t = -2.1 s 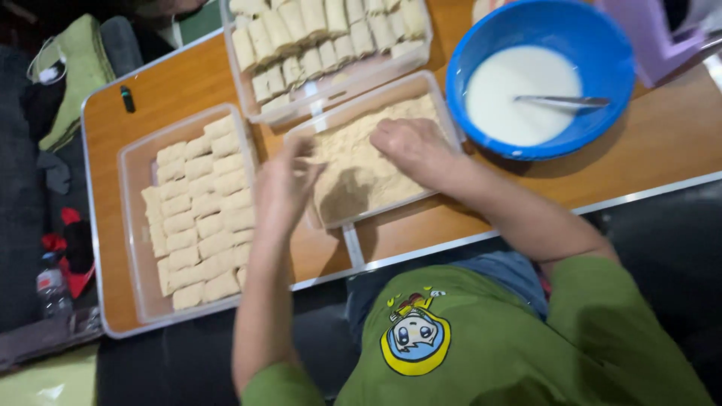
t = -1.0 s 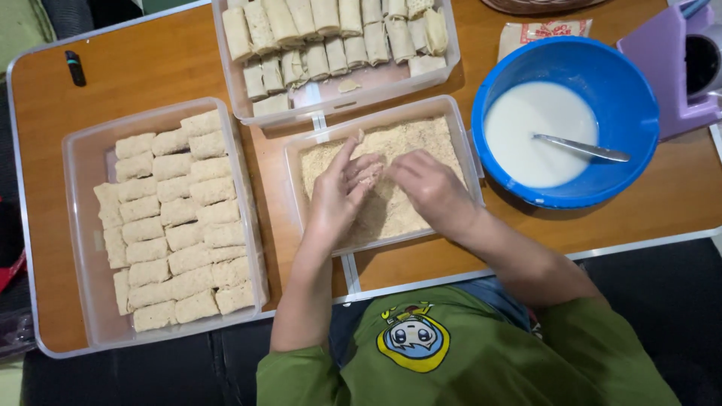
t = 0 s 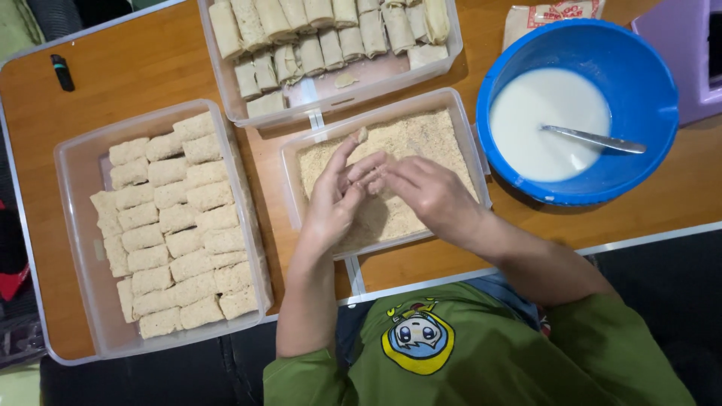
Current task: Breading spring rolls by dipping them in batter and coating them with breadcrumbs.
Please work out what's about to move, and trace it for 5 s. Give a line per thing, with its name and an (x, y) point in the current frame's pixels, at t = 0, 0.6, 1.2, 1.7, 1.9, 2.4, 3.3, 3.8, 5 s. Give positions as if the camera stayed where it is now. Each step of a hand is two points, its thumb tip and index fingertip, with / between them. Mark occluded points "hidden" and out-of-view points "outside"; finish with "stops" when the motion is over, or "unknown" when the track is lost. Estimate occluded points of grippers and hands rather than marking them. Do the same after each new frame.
clear plastic tray of breadcrumbs: (385, 174) (385, 174) (391, 164) (388, 161) (390, 159) (390, 158) (397, 158) (399, 159) (404, 156)
left hand: (363, 182)/(357, 136) (373, 178)/(362, 143) (323, 162)/(331, 125) (317, 154)/(326, 117) (318, 148)/(326, 114) (322, 138)/(319, 107) (317, 126)/(305, 99) (316, 126)/(303, 98) (317, 123)/(306, 104)
right hand: (395, 195)/(380, 175) (398, 186)/(397, 178) (410, 197)/(392, 189) (389, 155)/(386, 151) (367, 154)/(366, 122) (351, 161)/(348, 145) (358, 201)/(354, 193) (339, 177)/(335, 169) (325, 172)/(328, 169)

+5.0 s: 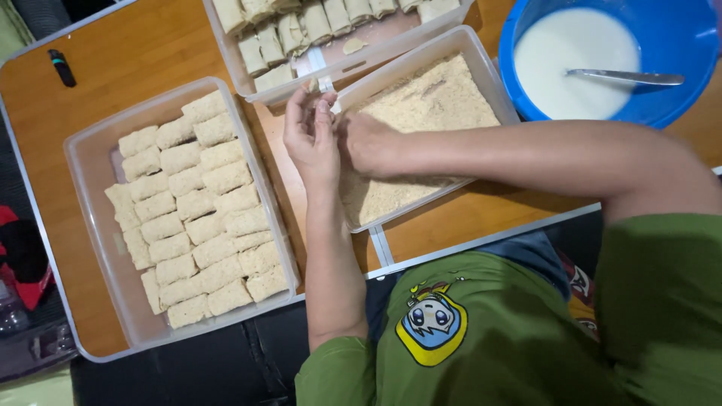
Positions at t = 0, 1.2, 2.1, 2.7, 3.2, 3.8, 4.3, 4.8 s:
clear plastic tray of breadcrumbs: (415, 127) (410, 127) (411, 127) (402, 124) stops
left hand: (323, 102)/(309, 84) (339, 106)/(331, 88) (340, 108)/(334, 92) (342, 107)/(337, 90) (340, 108)/(336, 93) (336, 102)/(331, 90) stops
right hand: (336, 152)/(338, 149) (416, 165)/(367, 155) (457, 163)/(423, 96) (420, 139)/(416, 130) (489, 136)/(477, 126) (447, 163)/(441, 125) (392, 149)/(373, 141) (371, 211)/(359, 217)

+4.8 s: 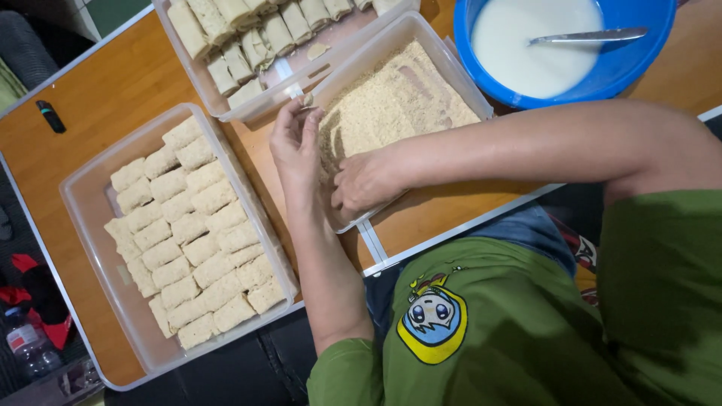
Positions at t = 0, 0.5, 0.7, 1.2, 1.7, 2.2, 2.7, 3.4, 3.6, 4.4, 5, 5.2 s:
left hand: (314, 114)/(305, 99) (319, 112)/(310, 97) (318, 112)/(310, 98) (321, 114)/(315, 99) (311, 109)/(317, 96) (313, 109)/(317, 97) (320, 111)/(317, 96) (323, 109)/(320, 93) (325, 110)/(322, 93) (327, 108)/(325, 93) stops
right hand: (361, 212)/(351, 218) (389, 168)/(371, 151) (402, 183)/(342, 151) (384, 157)/(364, 151) (364, 163)/(350, 153) (358, 205)/(357, 202) (428, 177)/(354, 162) (360, 144)/(369, 131) (404, 155)/(376, 132) (384, 154)/(386, 138) (360, 209)/(353, 215) (363, 205)/(364, 199)

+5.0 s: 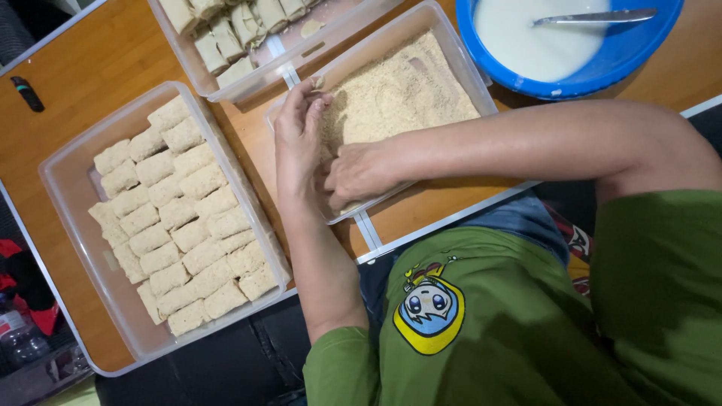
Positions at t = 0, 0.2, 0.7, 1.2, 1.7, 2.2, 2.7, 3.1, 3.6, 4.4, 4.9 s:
clear plastic tray of breadcrumbs: (387, 111) (384, 112) (376, 113) (377, 121) (377, 122) (378, 124) (377, 120) (381, 119) (371, 119) (367, 126) (367, 126)
left hand: (319, 102)/(315, 81) (324, 101)/(316, 80) (324, 100)/(316, 78) (325, 104)/(318, 83) (324, 103)/(317, 82) (324, 108)/(318, 87) (331, 108)/(324, 87) (336, 109)/(329, 91) (332, 109)/(325, 85) (278, 25)/(278, 7) (201, 65)/(206, 60)
right hand: (351, 203)/(343, 210) (354, 200)/(355, 193) (390, 184)/(331, 141) (381, 129)/(354, 129) (347, 122)/(357, 111) (379, 112)/(379, 112) (382, 118)/(388, 116) (383, 129)/(391, 124) (397, 122)/(405, 122) (391, 125)/(386, 123) (373, 132)/(377, 127)

